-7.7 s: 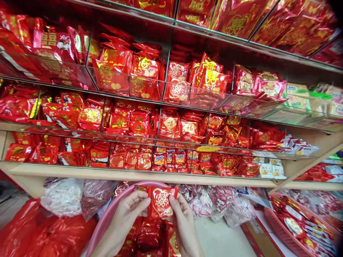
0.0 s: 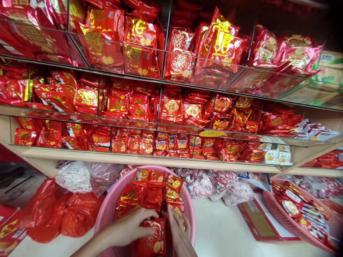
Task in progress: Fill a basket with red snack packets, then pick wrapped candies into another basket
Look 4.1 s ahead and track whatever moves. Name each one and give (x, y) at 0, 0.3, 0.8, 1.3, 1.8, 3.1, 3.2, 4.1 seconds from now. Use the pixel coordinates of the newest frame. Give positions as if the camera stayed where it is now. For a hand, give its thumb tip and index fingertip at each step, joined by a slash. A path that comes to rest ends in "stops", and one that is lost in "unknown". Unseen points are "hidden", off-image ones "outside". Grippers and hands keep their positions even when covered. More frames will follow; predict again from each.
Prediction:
left hand: (153, 233)/(159, 219) (152, 240)/(154, 214) (147, 255)/(158, 214) (143, 253)/(157, 213) (153, 250)/(157, 209) (141, 248)/(156, 209) stops
right hand: outside/(170, 208) (162, 252)/(168, 205) outside/(168, 206) (166, 255)/(168, 205) (167, 255)/(167, 203) (162, 253)/(167, 203) (163, 254)/(167, 203) (163, 250)/(165, 202)

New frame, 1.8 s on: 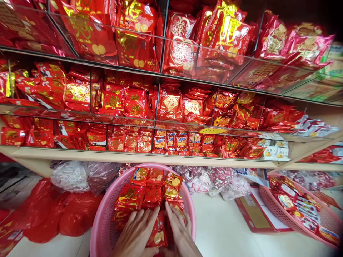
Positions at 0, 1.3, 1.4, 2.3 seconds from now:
left hand: (153, 251)/(157, 209) (141, 249)/(155, 208) stops

